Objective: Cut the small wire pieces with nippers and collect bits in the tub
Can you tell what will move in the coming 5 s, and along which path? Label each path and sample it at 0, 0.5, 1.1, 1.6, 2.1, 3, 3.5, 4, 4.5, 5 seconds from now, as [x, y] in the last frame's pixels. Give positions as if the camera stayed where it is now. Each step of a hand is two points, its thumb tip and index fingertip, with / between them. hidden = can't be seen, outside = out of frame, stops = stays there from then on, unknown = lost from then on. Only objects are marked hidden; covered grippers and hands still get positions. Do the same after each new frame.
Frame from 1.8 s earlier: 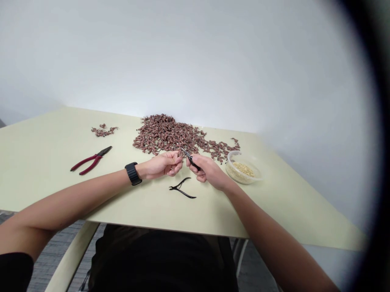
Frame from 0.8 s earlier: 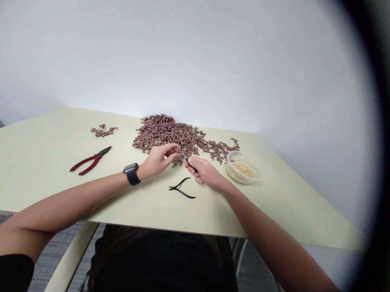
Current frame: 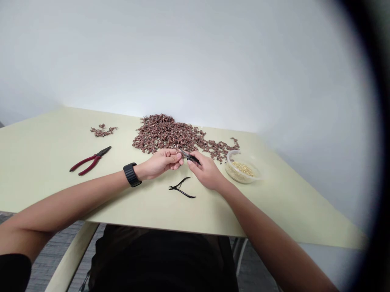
small black-handled pliers: [191, 157] [191, 158] [186, 158] [190, 155] [189, 158] [189, 164] [188, 167] [189, 162] [187, 163] [187, 169]
left hand: [182, 156]/[182, 163] [182, 156]/[184, 161] [181, 154]/[184, 147] [181, 155]/[184, 150] [181, 156]/[187, 153] [177, 154]/[180, 144] [172, 157]/[179, 147] [179, 156]/[185, 161] [179, 156]/[183, 167] [180, 157]/[184, 167]
right hand: [189, 162]/[187, 160] [189, 161]/[186, 160] [188, 159]/[186, 166] [190, 158]/[192, 164] [187, 162]/[185, 161] [189, 156]/[186, 167] [187, 160]/[184, 171] [187, 163]/[187, 170] [185, 166]/[185, 170] [185, 172]/[184, 173]

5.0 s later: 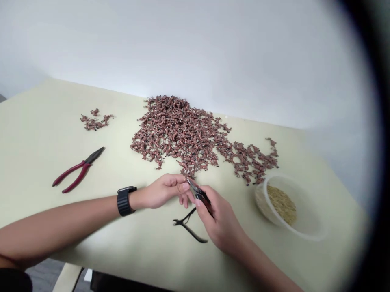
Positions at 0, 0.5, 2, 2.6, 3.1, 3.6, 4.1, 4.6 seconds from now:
small black-handled pliers: [199, 193] [197, 200] [201, 185] [200, 186] [194, 185] [198, 197] [205, 185] [203, 187]
reddish beaded wire piece: [186, 182] [183, 184] [187, 177] [187, 177] [184, 173] [184, 166] [188, 173] [189, 179]
left hand: [191, 186]/[196, 196] [188, 188]/[195, 187] [190, 180]/[188, 189] [190, 182]/[190, 189] [189, 178]/[189, 182] [176, 171]/[186, 162] [191, 180]/[193, 183] [192, 182]/[189, 189]
right hand: [196, 201]/[195, 198] [194, 207]/[191, 201] [198, 192]/[198, 188] [198, 193]/[196, 191] [194, 192]/[193, 193] [200, 190]/[195, 198] [200, 191]/[200, 189] [199, 194]/[197, 186]

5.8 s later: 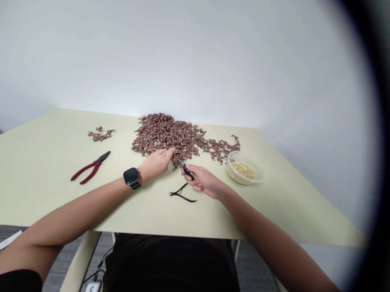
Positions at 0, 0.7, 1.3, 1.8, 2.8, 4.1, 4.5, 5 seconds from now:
small black-handled pliers: [187, 171] [187, 164] [188, 165] [185, 163] [198, 167] [201, 165] stops
reddish beaded wire piece: hidden hidden hidden hidden hidden [152, 143] [147, 140] [182, 160]
left hand: [170, 158]/[176, 153] [178, 160]/[182, 167] [179, 161]/[180, 169] [180, 159]/[180, 168] [128, 135]/[122, 132] [153, 141]/[153, 139] [147, 138]/[150, 136] [182, 161]/[184, 166]
right hand: [186, 165]/[183, 174] [185, 169]/[184, 167] [186, 168]/[184, 168] [185, 166]/[184, 171] [196, 168]/[202, 163] [235, 161]/[234, 163] [236, 158]/[237, 159] [215, 151]/[215, 151]

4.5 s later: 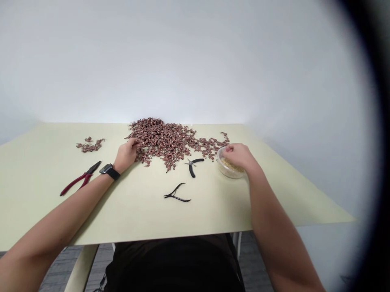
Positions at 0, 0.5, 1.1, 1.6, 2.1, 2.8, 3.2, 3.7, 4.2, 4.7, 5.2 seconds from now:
reddish beaded wire piece: [138, 146] [173, 162] [177, 168] [177, 168] [177, 171] [180, 169] [180, 170] [177, 171] [175, 168] stops
thin gold wire pin: hidden [200, 148] [179, 166] [179, 166] [178, 171] [181, 170] [181, 171] hidden hidden hidden hidden
left hand: [138, 144]/[141, 142] [173, 163]/[175, 168] [178, 169]/[178, 177] [179, 170]/[179, 180] [179, 172]/[176, 184] [180, 176]/[181, 174] [179, 179]/[178, 176] [176, 175]/[174, 174] stops
right hand: [226, 154]/[227, 155] [203, 149]/[203, 150] [182, 167]/[184, 167] [181, 167]/[181, 168] [179, 171]/[182, 170] [181, 170]/[182, 168] [181, 171]/[182, 169] [208, 150]/[207, 150] [229, 163]/[229, 163] [226, 159]/[227, 160] [226, 154]/[229, 157]

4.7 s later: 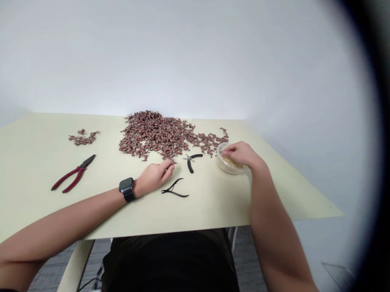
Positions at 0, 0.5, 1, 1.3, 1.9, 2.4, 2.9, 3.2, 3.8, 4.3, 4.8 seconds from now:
left hand: [173, 168]/[172, 171] [173, 168]/[173, 171] [173, 168]/[173, 171] [176, 167]/[173, 171] [175, 159]/[179, 167] [179, 164]/[178, 169] [179, 169]/[177, 172] [178, 172]/[174, 173] stops
right hand: [225, 154]/[225, 155] [225, 150]/[227, 153] [224, 147]/[226, 148] [224, 144]/[224, 146] [182, 163]/[182, 165] [180, 163]/[180, 164] [178, 165]/[179, 167] [179, 166]/[179, 168] stops

